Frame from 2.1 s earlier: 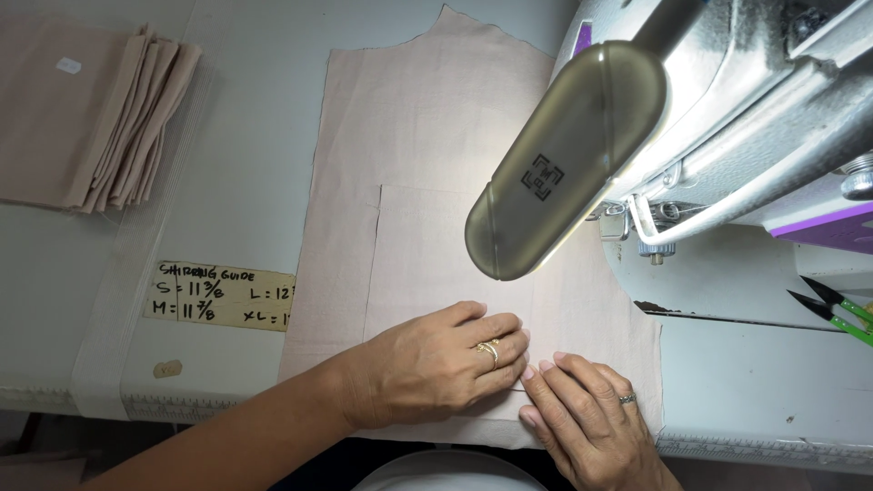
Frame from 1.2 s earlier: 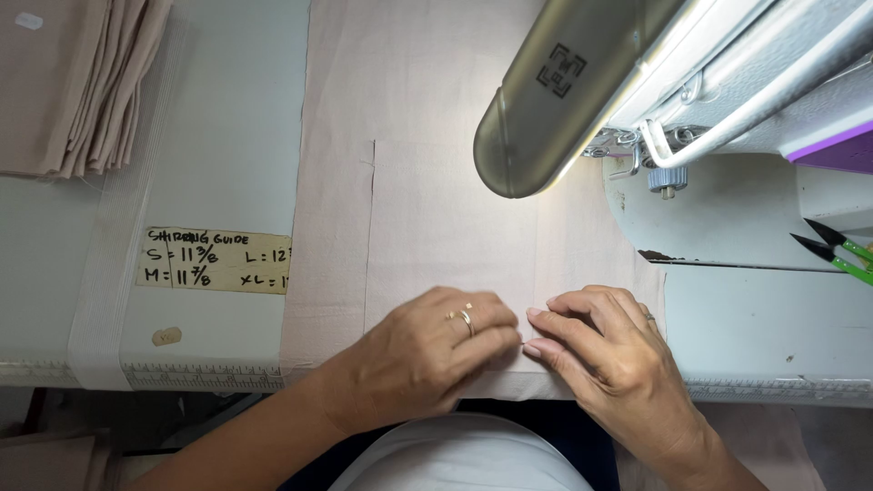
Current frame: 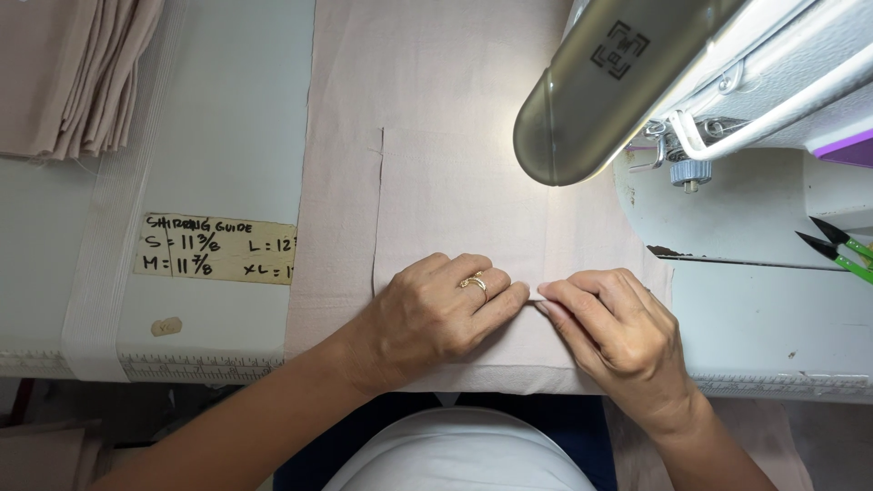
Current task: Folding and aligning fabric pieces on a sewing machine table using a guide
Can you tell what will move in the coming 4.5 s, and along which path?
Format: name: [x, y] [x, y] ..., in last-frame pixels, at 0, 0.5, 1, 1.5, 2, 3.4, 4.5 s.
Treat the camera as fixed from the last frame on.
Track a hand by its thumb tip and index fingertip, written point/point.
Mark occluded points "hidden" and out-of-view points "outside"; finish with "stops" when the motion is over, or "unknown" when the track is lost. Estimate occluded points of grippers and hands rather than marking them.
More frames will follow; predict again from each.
left hand: [495, 269]/[510, 289] [491, 289]/[507, 301] [485, 286]/[502, 302] [496, 294]/[504, 306] [496, 295]/[506, 305] [536, 346]/[546, 314] [530, 347]/[539, 324]
right hand: [545, 297]/[548, 288] [559, 326]/[545, 304] [545, 313]/[550, 307] [567, 322]/[546, 304] [559, 322]/[554, 308] [573, 347]/[548, 319] [575, 298]/[544, 268]

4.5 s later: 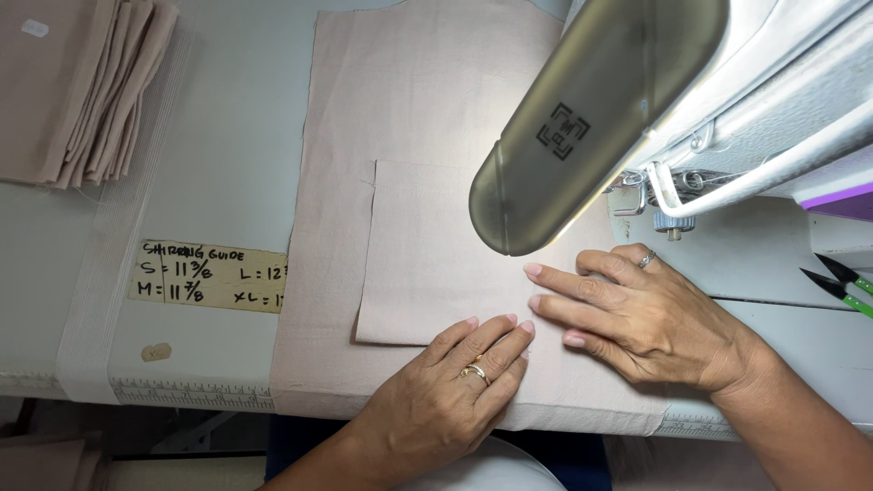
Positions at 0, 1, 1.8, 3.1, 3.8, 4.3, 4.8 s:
left hand: [513, 385]/[524, 361] [512, 381]/[524, 356] [506, 388]/[524, 359] [508, 365]/[525, 349] [525, 276]/[532, 250] [509, 313]/[520, 300] [496, 325]/[506, 301]
right hand: [563, 334]/[532, 301] [549, 382]/[538, 349] [555, 379]/[556, 346] [545, 381]/[542, 351] [517, 384]/[527, 354] stops

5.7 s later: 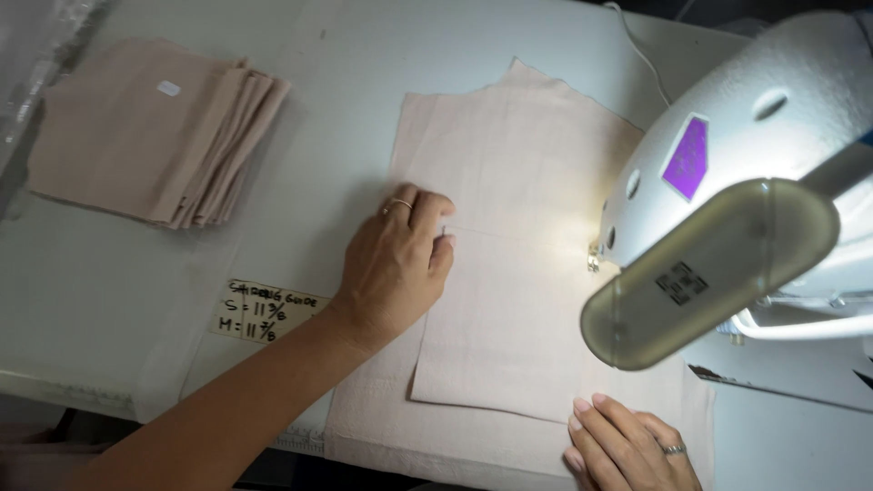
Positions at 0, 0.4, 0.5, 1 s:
left hand: [436, 236]/[448, 219] [555, 381]/[559, 365] [558, 398]/[568, 361] [557, 402]/[569, 369]

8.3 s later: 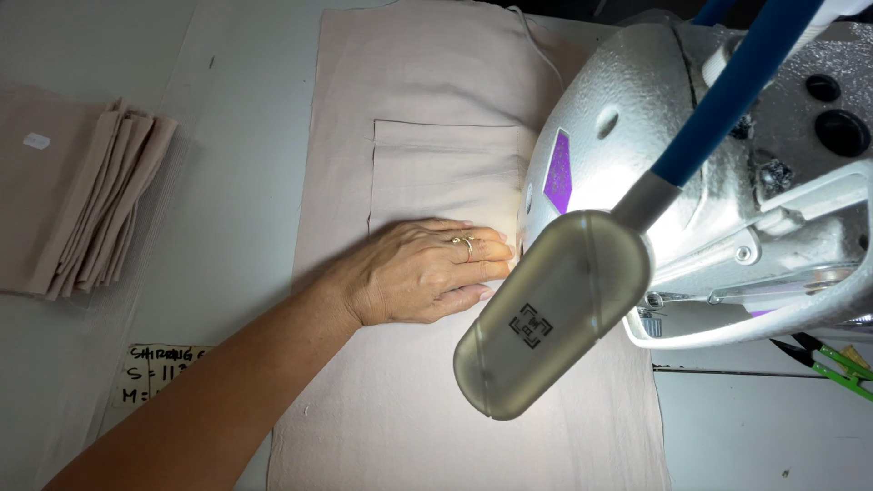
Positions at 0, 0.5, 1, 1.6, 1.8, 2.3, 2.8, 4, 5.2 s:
large pink fabric garment panel: [457, 259] [453, 261] [458, 268] [489, 322] [496, 328] [494, 333] [474, 348] [487, 332] [487, 332]
pink fabric pocket piece: [447, 198] [444, 200] [429, 208] [413, 297] [413, 316] [424, 343] [421, 345] [393, 342] [424, 350]
left hand: [490, 292]/[505, 277] [488, 289]/[495, 281] [489, 301]/[495, 288] [529, 342]/[493, 320] [477, 337]/[469, 322] [481, 373]/[491, 307] [354, 321]/[358, 266] [342, 332]/[347, 279] [351, 425]/[355, 359]

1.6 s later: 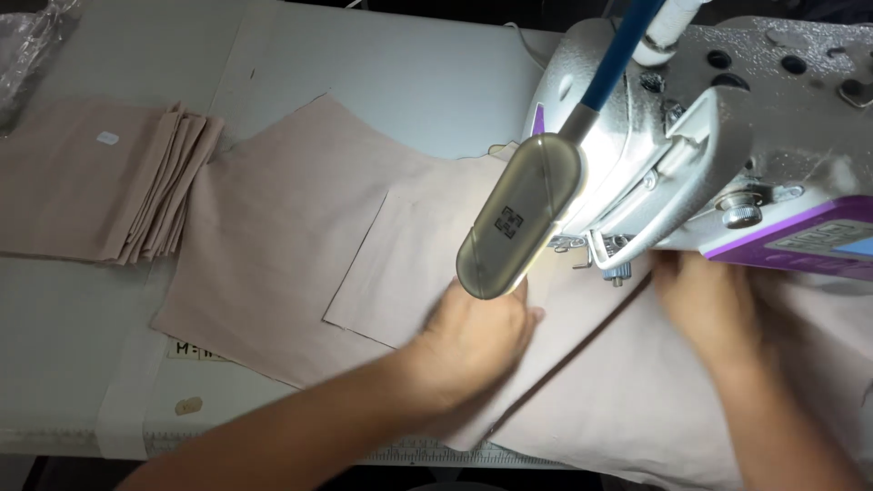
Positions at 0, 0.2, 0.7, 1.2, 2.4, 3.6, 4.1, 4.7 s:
large pink fabric garment panel: [498, 307] [504, 310] [503, 314] [484, 320] [495, 307] stops
pink fabric pocket piece: [430, 273] [431, 281] [440, 308] [438, 307] [414, 302] [441, 310] stops
left hand: [533, 310]/[501, 294] [487, 298]/[479, 288] [491, 333]/[499, 276] [379, 287]/[384, 239] [368, 300]/[372, 254] [377, 375]/[381, 317] [375, 380]/[378, 330] [362, 380]/[358, 374]
right hand: [660, 271]/[659, 249] [603, 301]/[617, 259] [606, 319]/[616, 277] [617, 394]/[614, 344] [385, 371]/[379, 361] [520, 383]/[518, 376] stops

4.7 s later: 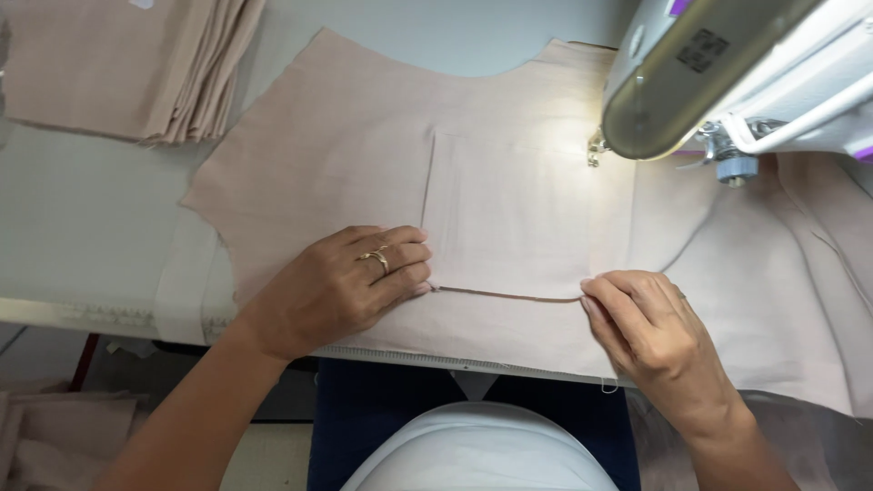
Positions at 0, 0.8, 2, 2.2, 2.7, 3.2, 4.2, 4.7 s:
left hand: [426, 279]/[423, 272] [464, 289]/[434, 267] [568, 272]/[550, 271] [539, 253]/[544, 271] [560, 262]/[542, 272] [540, 256]/[555, 268] [553, 260]/[547, 275] [471, 283]/[475, 263]
right hand: [592, 297]/[590, 281] [599, 305]/[597, 287] [594, 282]/[596, 261] [595, 277]/[597, 260] [596, 278]/[595, 263] [613, 293]/[593, 269] [600, 292]/[593, 276] [603, 306]/[588, 280]

